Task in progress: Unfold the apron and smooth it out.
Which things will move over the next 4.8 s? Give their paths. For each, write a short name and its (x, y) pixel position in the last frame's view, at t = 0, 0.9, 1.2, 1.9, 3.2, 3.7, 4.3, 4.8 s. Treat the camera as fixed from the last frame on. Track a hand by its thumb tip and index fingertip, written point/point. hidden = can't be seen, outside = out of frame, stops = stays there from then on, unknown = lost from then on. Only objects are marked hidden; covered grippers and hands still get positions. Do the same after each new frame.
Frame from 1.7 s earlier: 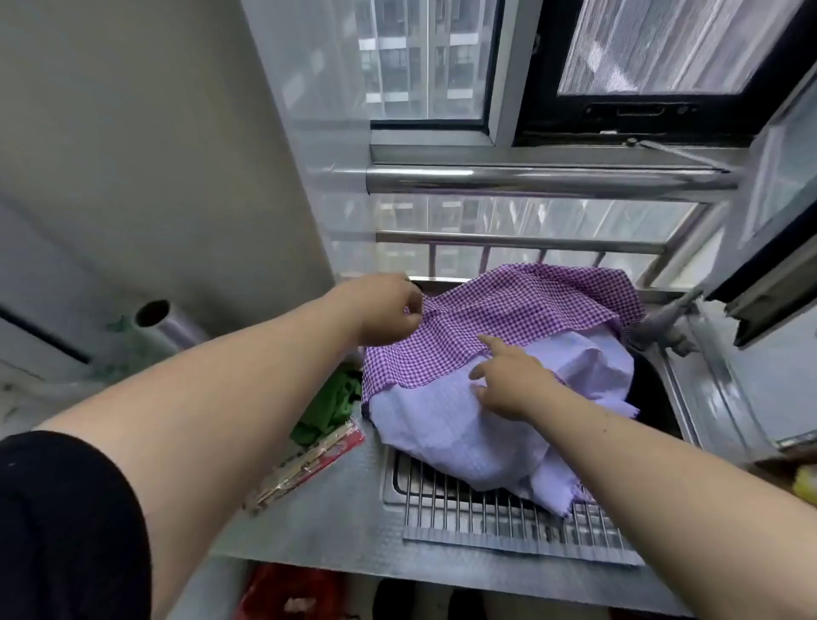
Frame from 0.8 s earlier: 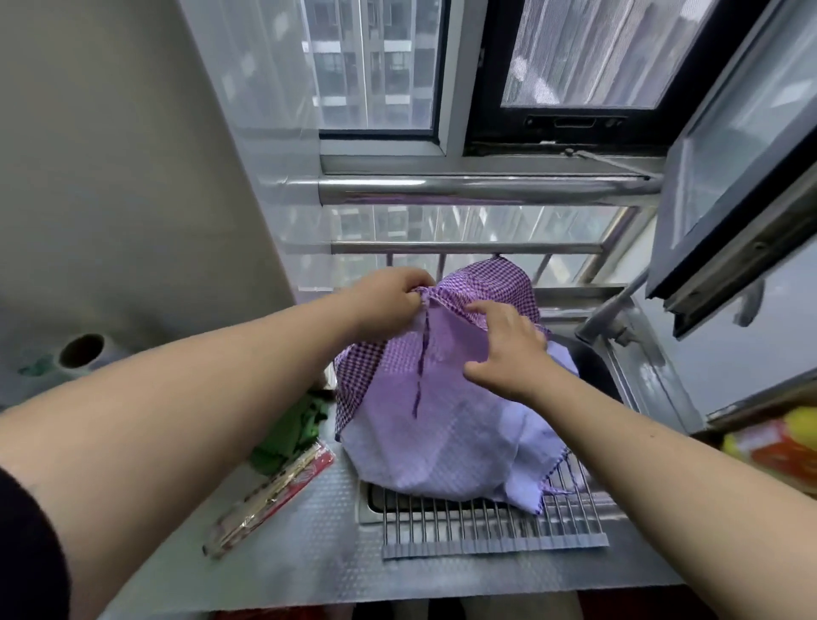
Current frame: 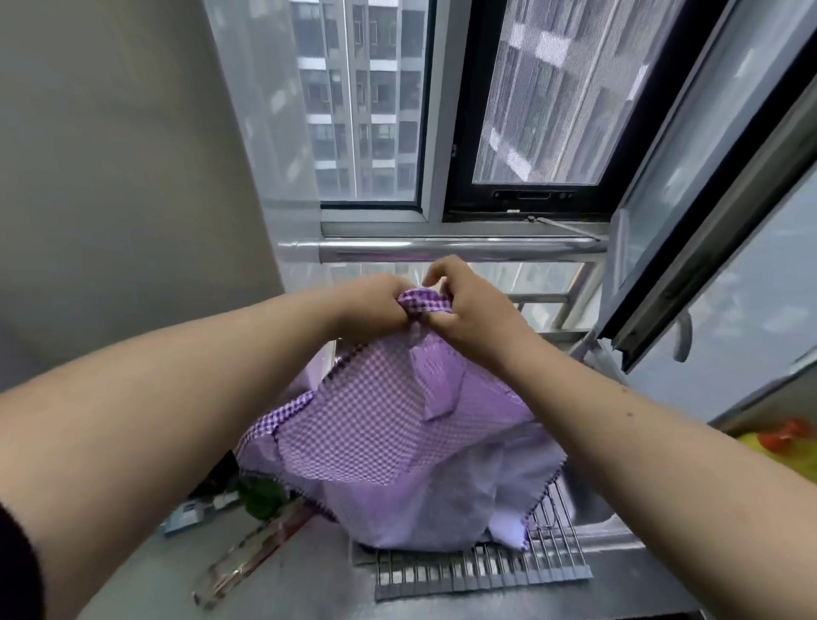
purple checkered apron: (408, 428) (385, 435) (391, 450) (425, 496) hidden hidden outside outside
left hand: (416, 320)/(419, 325) (367, 268)/(403, 271) (344, 278)/(352, 274) (217, 277)/(217, 305) unknown
right hand: (413, 309)/(425, 292) (454, 400)/(467, 396) (523, 442)/(536, 427) (651, 423)/(653, 426) unknown

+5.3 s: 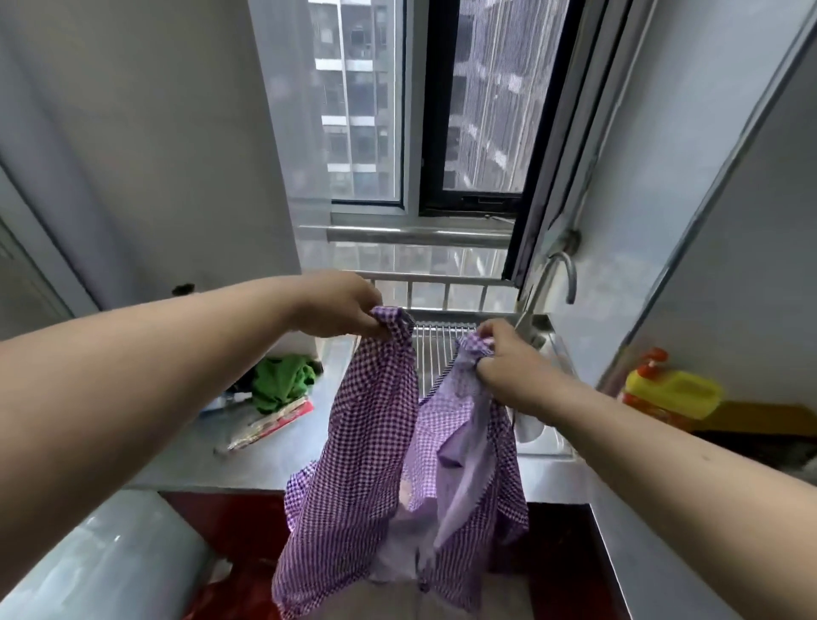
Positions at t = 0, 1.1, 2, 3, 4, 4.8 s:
purple checkered apron: (406, 467) (414, 412) (386, 440) (388, 430) (411, 433) (418, 428)
left hand: (390, 330)/(371, 330) (359, 362)/(359, 369) (410, 366)/(415, 367) (435, 317)/(431, 329) (364, 313)/(366, 318) (376, 319)/(380, 314)
right hand: (479, 359)/(469, 336) (479, 296)/(466, 302) (428, 338)/(422, 340) (430, 413)/(448, 403) (520, 349)/(539, 362) (506, 343)/(505, 358)

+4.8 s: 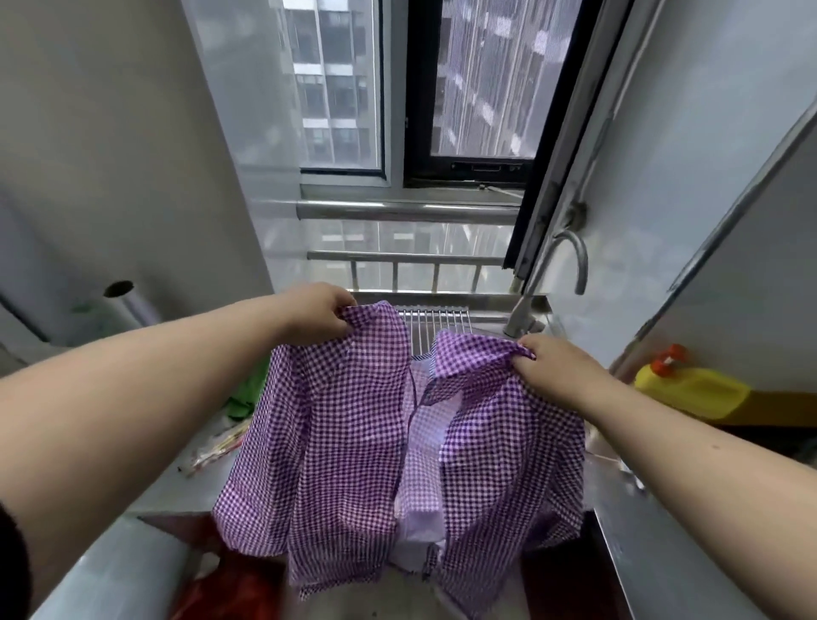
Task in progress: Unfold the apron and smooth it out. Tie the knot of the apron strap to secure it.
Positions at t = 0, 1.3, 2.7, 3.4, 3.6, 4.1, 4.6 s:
purple checkered apron: (408, 460) (391, 417) (391, 407) (391, 404) (390, 404) (387, 387) (389, 373)
left hand: (354, 328)/(359, 320) (341, 318)/(347, 320) (373, 365)/(370, 365) (369, 339)/(359, 349) (377, 339)/(361, 354) (370, 296)/(370, 312) (391, 274)/(412, 275)
right hand: (512, 353)/(510, 370) (452, 355)/(458, 345) (419, 338)/(422, 356) (437, 326)/(431, 341) (435, 325)/(429, 338) (433, 309)/(427, 319) (405, 284)/(401, 282)

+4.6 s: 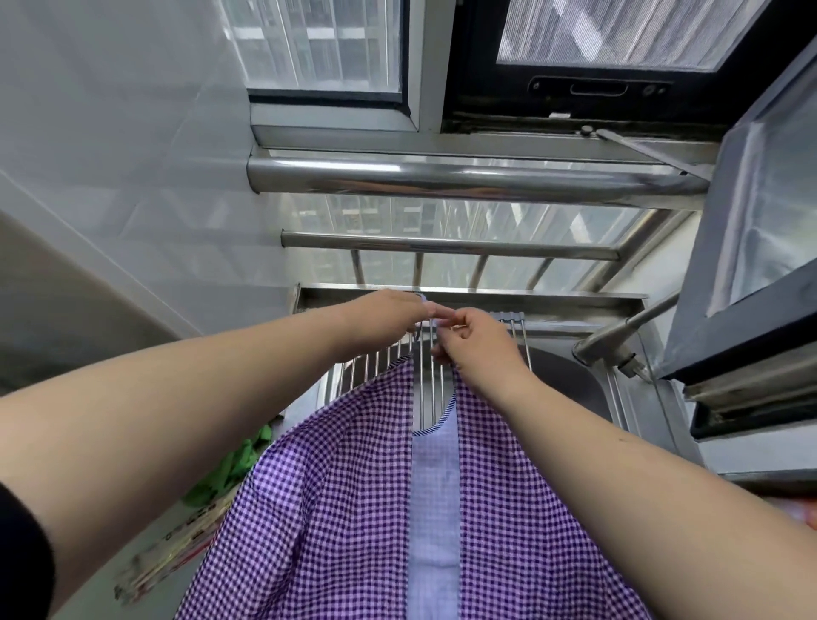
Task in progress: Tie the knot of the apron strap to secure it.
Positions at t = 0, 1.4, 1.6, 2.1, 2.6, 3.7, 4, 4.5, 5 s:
purple checkered apron: (415, 511) (425, 497) (425, 499) (422, 498) (418, 501) stops
left hand: (418, 314)/(454, 312) (435, 354)/(432, 374) (433, 355)/(431, 374) (420, 355)/(427, 359) (407, 345)/(431, 357) (426, 359)/(449, 365) (418, 363)/(445, 369) (430, 338)/(433, 370) (426, 363)/(432, 373)
right hand: (440, 326)/(434, 320) (460, 366)/(434, 375) (431, 364)/(444, 370) (463, 336)/(445, 358) (482, 358)/(474, 364) (453, 371)/(438, 362) (463, 356)/(454, 352) (421, 366)/(423, 372) (435, 351)/(431, 362)

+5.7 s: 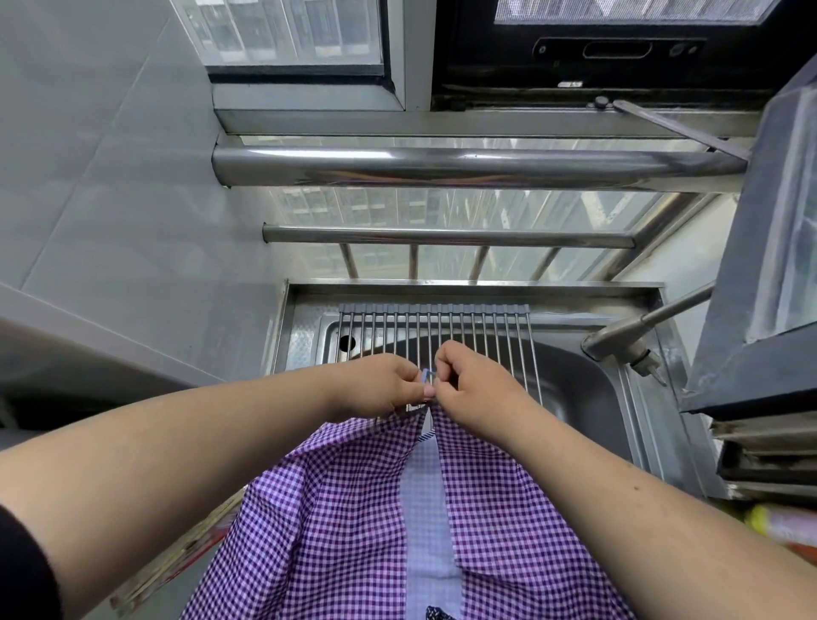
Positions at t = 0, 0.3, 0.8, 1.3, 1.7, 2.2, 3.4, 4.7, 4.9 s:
left hand: (435, 390)/(419, 404) (431, 380)/(427, 398) (417, 370)/(405, 392) (383, 363)/(371, 378) (414, 386)/(427, 376) (418, 408)/(408, 410) (427, 382)/(437, 391) (407, 360)/(392, 370) (411, 367)/(394, 374)
right hand: (438, 381)/(445, 382) (436, 382)/(442, 384) (432, 375)/(445, 383) (452, 398)/(467, 414) (438, 386)/(445, 402) (432, 418)/(447, 421) (417, 351)/(418, 350) (405, 376)/(411, 355) (412, 375)/(410, 356)

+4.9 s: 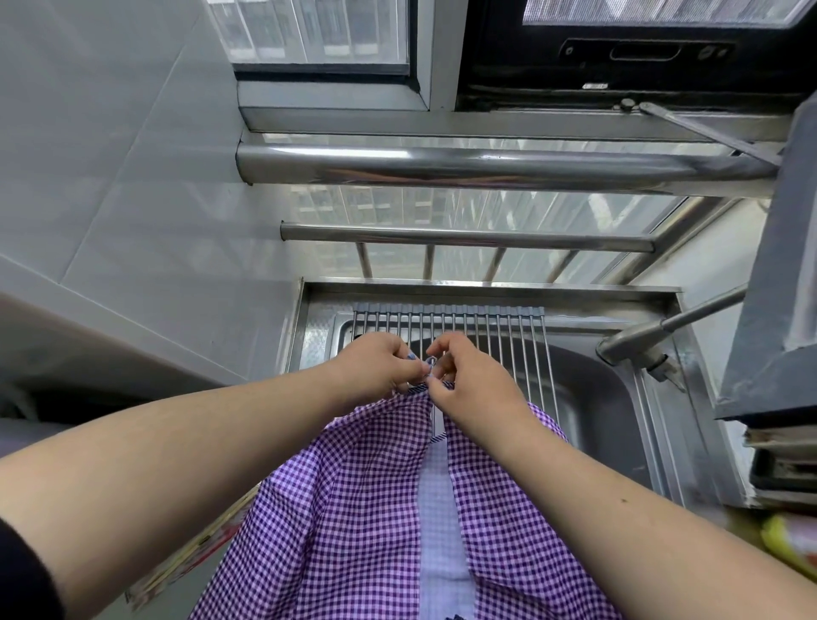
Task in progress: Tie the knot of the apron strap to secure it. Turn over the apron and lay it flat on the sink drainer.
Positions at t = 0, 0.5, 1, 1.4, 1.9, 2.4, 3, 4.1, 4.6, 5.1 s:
purple checkered apron: (417, 519) (417, 518) (416, 517) (417, 519) (418, 516) (421, 513) (422, 515) (425, 520) (425, 571) outside
left hand: (429, 368)/(411, 374) (427, 367)/(417, 375) (424, 358)/(416, 377) (413, 356)/(397, 369) (420, 350)/(406, 359) (417, 363)/(425, 369) (428, 374)/(422, 378) (359, 407)/(352, 407) (346, 488)/(332, 445) (359, 594)/(360, 470)
right hand: (430, 376)/(428, 356) (424, 377)/(432, 393) (427, 377)/(441, 380) (435, 401)/(449, 409) (439, 410)/(460, 423) (444, 390)/(451, 397) (448, 402)/(443, 402) (526, 418)/(527, 423) (511, 475)/(520, 471) outside

